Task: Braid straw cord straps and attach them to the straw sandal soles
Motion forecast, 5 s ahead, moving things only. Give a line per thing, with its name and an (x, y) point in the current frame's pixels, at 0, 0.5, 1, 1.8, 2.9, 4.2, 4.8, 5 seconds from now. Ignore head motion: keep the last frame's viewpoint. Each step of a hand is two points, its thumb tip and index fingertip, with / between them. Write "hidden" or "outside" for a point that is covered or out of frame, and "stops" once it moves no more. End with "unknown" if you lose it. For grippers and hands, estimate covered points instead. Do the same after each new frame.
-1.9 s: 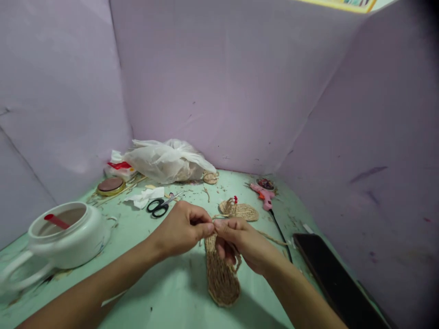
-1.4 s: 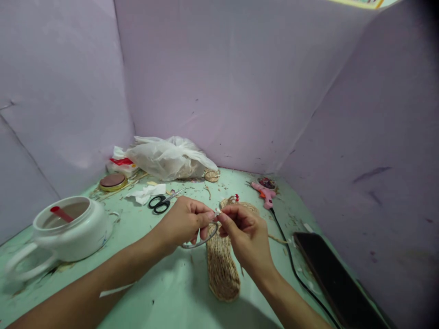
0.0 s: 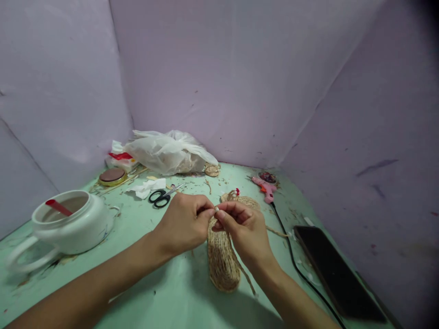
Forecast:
braided straw cord: (237, 259) (226, 228) (238, 245) (225, 224) (236, 225) (238, 229) (237, 248) (241, 258)
left hand: (211, 211)/(214, 221) (215, 216)/(217, 223) (171, 175)/(182, 161) (220, 207)/(219, 216) (209, 208)/(209, 209) (222, 233)/(223, 234) (232, 247)/(230, 262) (234, 255)/(229, 273)
right hand: (215, 210)/(216, 210) (222, 214)/(220, 217) (232, 201)/(230, 212) (215, 205)/(215, 199) (255, 223)/(249, 223) (258, 224)/(251, 226) (250, 238)/(246, 240) (249, 251)/(244, 247)

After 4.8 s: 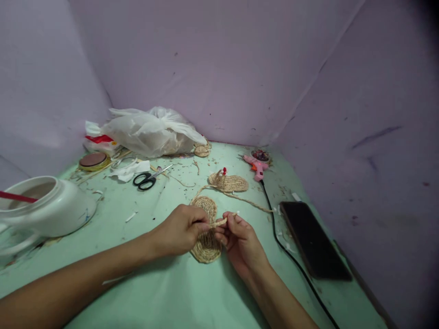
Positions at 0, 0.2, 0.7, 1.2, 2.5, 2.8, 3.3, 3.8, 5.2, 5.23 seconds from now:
braided straw cord: (214, 225) (215, 234) (203, 237) (215, 229) (219, 231) (205, 205) (231, 222) (229, 224) (223, 232) (222, 229)
left hand: (209, 224)/(207, 237) (208, 232)/(203, 248) (212, 234)/(204, 244) (216, 238)/(209, 246) (216, 239)/(212, 255) (206, 213)/(199, 221) (217, 236)/(211, 247) (218, 239)/(210, 245) (208, 239)/(202, 242) (208, 238)/(202, 241)
right hand: (225, 216)/(224, 217) (223, 227)/(221, 224) (213, 230)/(210, 215) (222, 221)/(222, 221) (233, 216)/(232, 213) (230, 214)/(225, 233) (228, 221)/(224, 216) (225, 218)/(224, 221) (246, 221)/(242, 220) (246, 219)/(239, 219)

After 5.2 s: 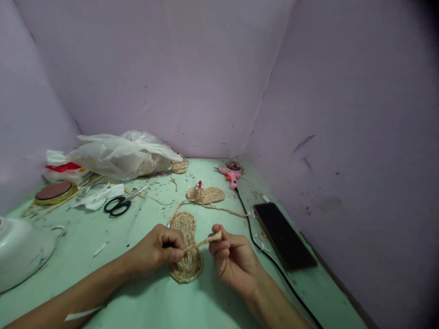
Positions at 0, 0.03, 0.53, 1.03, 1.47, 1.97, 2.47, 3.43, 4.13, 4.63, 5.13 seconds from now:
braided straw cord: (199, 244) (197, 241) (202, 238) (195, 250) (197, 239) (196, 248) (173, 211) hidden (160, 218) stops
braided straw cord: (184, 202) (184, 202) (184, 202) (184, 202) (184, 202) (184, 202) (184, 202) hidden (187, 225) (185, 236) (190, 233)
left hand: (185, 255)/(180, 261) (186, 254)/(180, 260) (189, 235)/(189, 239) (188, 247)/(184, 259) (185, 238)/(177, 252) (191, 242)/(181, 254) (168, 214)/(165, 223) unknown
right hand: (218, 228)/(215, 228) (217, 227)/(212, 228) (206, 230)/(206, 230) unknown

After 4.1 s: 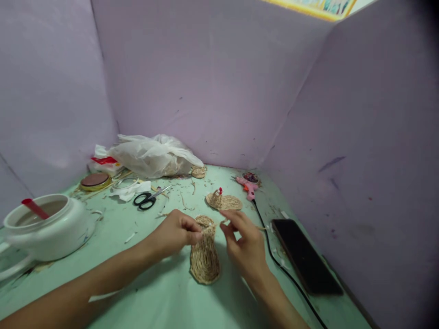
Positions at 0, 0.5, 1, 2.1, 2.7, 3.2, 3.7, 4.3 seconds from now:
braided straw cord: (209, 227) (208, 237) (212, 234) (208, 237) (210, 263) (212, 243) (221, 254) (212, 237)
left hand: (204, 232)/(203, 240) (211, 238)/(205, 247) (214, 243)/(209, 248) (210, 242)/(204, 247) (217, 260)/(204, 271) (208, 251)/(203, 258) (216, 261)/(207, 276) (210, 244)/(207, 248)
right hand: (224, 226)/(219, 216) (214, 223)/(213, 227) (221, 218)/(217, 224) (213, 229)/(216, 223) (215, 234)/(212, 238) (222, 220)/(222, 226) (221, 225)/(222, 230) (219, 225)/(222, 232)

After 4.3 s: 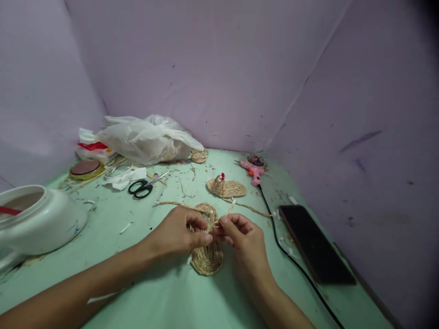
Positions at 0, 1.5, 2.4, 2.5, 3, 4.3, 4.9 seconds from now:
braided straw cord: (213, 228) (218, 240) (191, 186) (191, 198) (187, 173) stops
braided straw cord: (250, 208) (250, 208) (238, 195) (230, 206) (220, 222) (205, 216) (210, 224)
left hand: (210, 236)/(207, 239) (208, 239)/(206, 243) (180, 194)/(179, 200) (177, 193)/(177, 193) (197, 214)/(198, 223) (184, 192)/(186, 182) (202, 230)/(193, 247)
right hand: (219, 216)/(223, 223) (223, 220)/(223, 228) (241, 204)/(240, 207) (232, 208)/(233, 213) (240, 213)/(233, 212) (231, 210)/(227, 215) (224, 216)/(221, 212)

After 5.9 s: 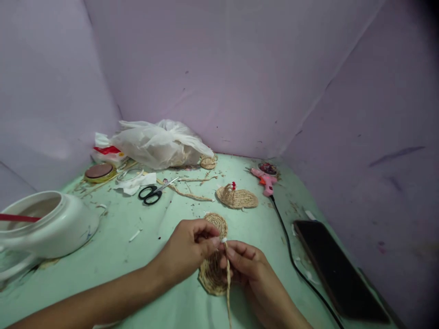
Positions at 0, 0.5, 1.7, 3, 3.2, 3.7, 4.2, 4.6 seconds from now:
braided straw cord: (228, 283) (227, 305) (277, 322) (257, 324) outside (239, 314) (220, 293) (207, 296)
left hand: (221, 242)/(219, 242) (226, 250)/(222, 257) (222, 288)/(224, 286) (219, 250)/(222, 261) (219, 257)/(222, 267) (222, 250)/(223, 257) (223, 248)/(218, 256) (220, 254)/(219, 259)
right hand: (226, 246)/(220, 251) (220, 252)/(217, 251) (230, 286)/(228, 297) (226, 259)/(227, 271) (223, 258)/(223, 270) (224, 248)/(221, 258) (221, 250)/(218, 257) (219, 254)/(215, 262)

